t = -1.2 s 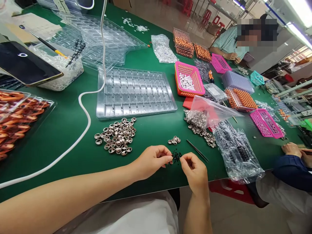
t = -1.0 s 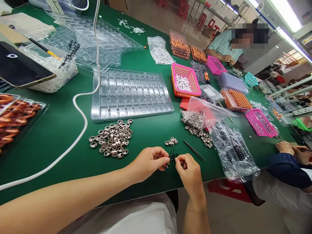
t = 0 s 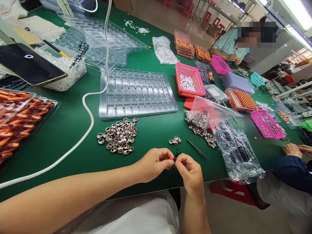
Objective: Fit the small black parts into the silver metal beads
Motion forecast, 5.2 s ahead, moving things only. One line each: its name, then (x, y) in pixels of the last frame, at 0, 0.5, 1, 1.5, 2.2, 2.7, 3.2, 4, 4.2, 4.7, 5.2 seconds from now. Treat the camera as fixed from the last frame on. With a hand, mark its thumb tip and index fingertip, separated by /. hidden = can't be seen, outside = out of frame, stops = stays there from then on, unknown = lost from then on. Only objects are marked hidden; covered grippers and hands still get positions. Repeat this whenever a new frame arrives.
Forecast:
black plastic sprue: (175, 159) (175, 155) (174, 155) (174, 156) (174, 157) (172, 154) (172, 153) (172, 153) (172, 153) (171, 151) (176, 152)
left hand: (175, 164)/(173, 163) (176, 160)/(171, 159) (176, 157)/(171, 158) (175, 158)/(171, 159) (173, 159)/(170, 159) (173, 156)/(170, 156) (174, 155)/(171, 157) (174, 157)/(170, 157) (174, 157)/(170, 157) (173, 153)/(170, 154) (176, 156)/(173, 152)
right hand: (177, 161)/(177, 167) (183, 158)/(182, 162) (183, 159)/(180, 160) (176, 161)/(174, 165) (177, 168)/(178, 173) (181, 158)/(178, 160) (175, 163)/(174, 164) (177, 165)/(177, 170) (180, 160)/(180, 164) (181, 162)/(177, 161) (176, 163)/(175, 167)

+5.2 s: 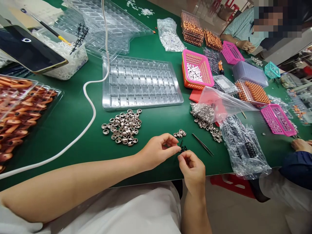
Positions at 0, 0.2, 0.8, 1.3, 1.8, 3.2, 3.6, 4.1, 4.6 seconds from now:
black plastic sprue: (181, 146) (184, 144) (182, 145) (180, 140) (181, 141) (180, 139) (181, 142) (182, 142) (180, 138)
left hand: (181, 149)/(178, 145) (183, 157)/(179, 150) (178, 156)/(177, 156) (177, 149)/(175, 151) (178, 150)/(176, 151) (178, 149)/(176, 150) (178, 151)/(177, 151) (177, 155)/(178, 152) (177, 151)/(176, 149)
right hand: (180, 156)/(179, 160) (183, 153)/(183, 158) (182, 159)/(183, 164) (182, 153)/(182, 157) (181, 155)/(180, 156) (184, 154)/(182, 154) (179, 155)/(178, 158) (179, 155)/(179, 159) (179, 160)/(180, 165)

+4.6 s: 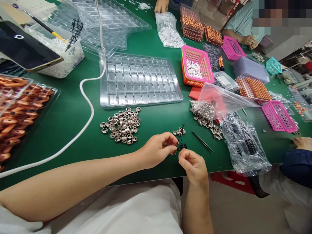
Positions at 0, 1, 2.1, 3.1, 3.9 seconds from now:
right hand: (180, 158)/(181, 163) (178, 153)/(177, 155) (181, 160)/(182, 165) (179, 153)/(177, 154) (182, 159)/(183, 165)

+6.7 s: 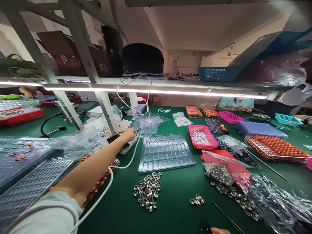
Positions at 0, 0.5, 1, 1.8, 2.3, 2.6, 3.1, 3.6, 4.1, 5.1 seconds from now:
pile of small black parts: (205, 227) (205, 227) (205, 227) (204, 226) (197, 223) (199, 229) (204, 224) (203, 227) stops
left hand: (140, 134)/(138, 132) (119, 176)/(116, 179) outside/(190, 233) outside/(201, 215) outside/(199, 210) outside/(201, 216) outside/(203, 210) (188, 217)/(193, 196) (186, 210)/(190, 195) (184, 209)/(189, 192)

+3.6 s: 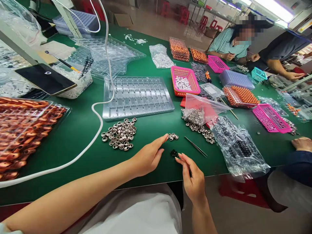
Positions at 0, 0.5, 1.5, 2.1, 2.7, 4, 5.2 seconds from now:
small cluster of silver beads: (173, 136) (173, 136) (170, 136) (162, 142) stops
loose pile of silver beads: (202, 132) (202, 132) (202, 132) (202, 132) (202, 132) (198, 131) (191, 130)
left hand: (163, 150)/(169, 136) (161, 146)/(166, 135) (159, 144)/(165, 133) (159, 145)/(164, 135) (160, 142)/(161, 135) (162, 144)/(165, 139) (162, 144)/(164, 137)
right hand: (185, 166)/(182, 155) (186, 162)/(184, 155) (174, 141)/(170, 132) (176, 142)/(169, 133) (204, 149)/(207, 141) (198, 137)/(206, 127) (191, 138)/(192, 124)

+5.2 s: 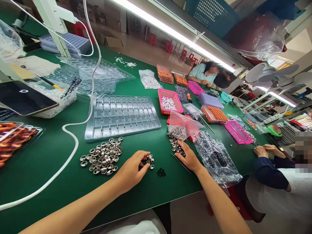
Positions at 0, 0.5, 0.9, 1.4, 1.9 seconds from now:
loose pile of silver beads: (176, 146) (173, 144) (171, 143) (168, 143) (158, 144)
clear zip bag of silver beads: (181, 128) (179, 125) (178, 123) (175, 124) (172, 126)
right hand: (177, 154)/(177, 141) (170, 151)/(170, 137) (168, 150)/(168, 136) (164, 149)/(164, 135) (159, 151)/(154, 143)

